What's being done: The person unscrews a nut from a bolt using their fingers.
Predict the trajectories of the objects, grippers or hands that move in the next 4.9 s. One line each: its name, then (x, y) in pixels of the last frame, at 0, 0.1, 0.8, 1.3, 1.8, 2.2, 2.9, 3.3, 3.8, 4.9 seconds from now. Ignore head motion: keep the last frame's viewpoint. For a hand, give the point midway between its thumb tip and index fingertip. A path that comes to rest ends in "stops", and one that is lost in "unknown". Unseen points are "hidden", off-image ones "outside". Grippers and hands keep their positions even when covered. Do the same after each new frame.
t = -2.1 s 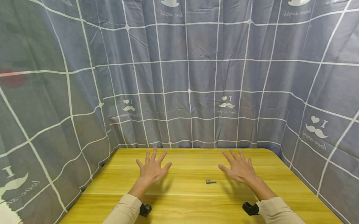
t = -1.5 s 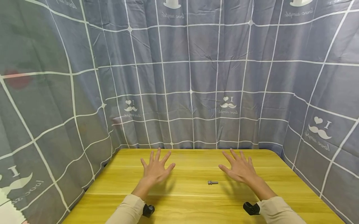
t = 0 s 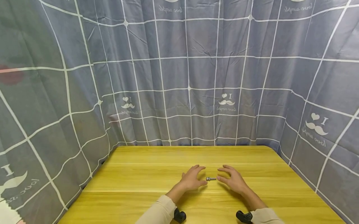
silver metal bolt: (211, 179) (211, 179) (211, 179) (211, 176) (209, 166) (203, 160) (196, 149) (195, 146) (194, 147) (197, 149)
small silver hex nut: (209, 179) (209, 179) (209, 179) (209, 176) (206, 167) (200, 160) (192, 150) (191, 147) (192, 147) (193, 149)
left hand: (205, 175) (206, 177) (208, 181) (208, 178) (205, 168) (199, 161) (191, 150) (190, 146) (190, 148) (190, 151)
right hand: (216, 174) (216, 175) (214, 180) (214, 177) (212, 168) (206, 161) (198, 150) (195, 145) (191, 148) (192, 148)

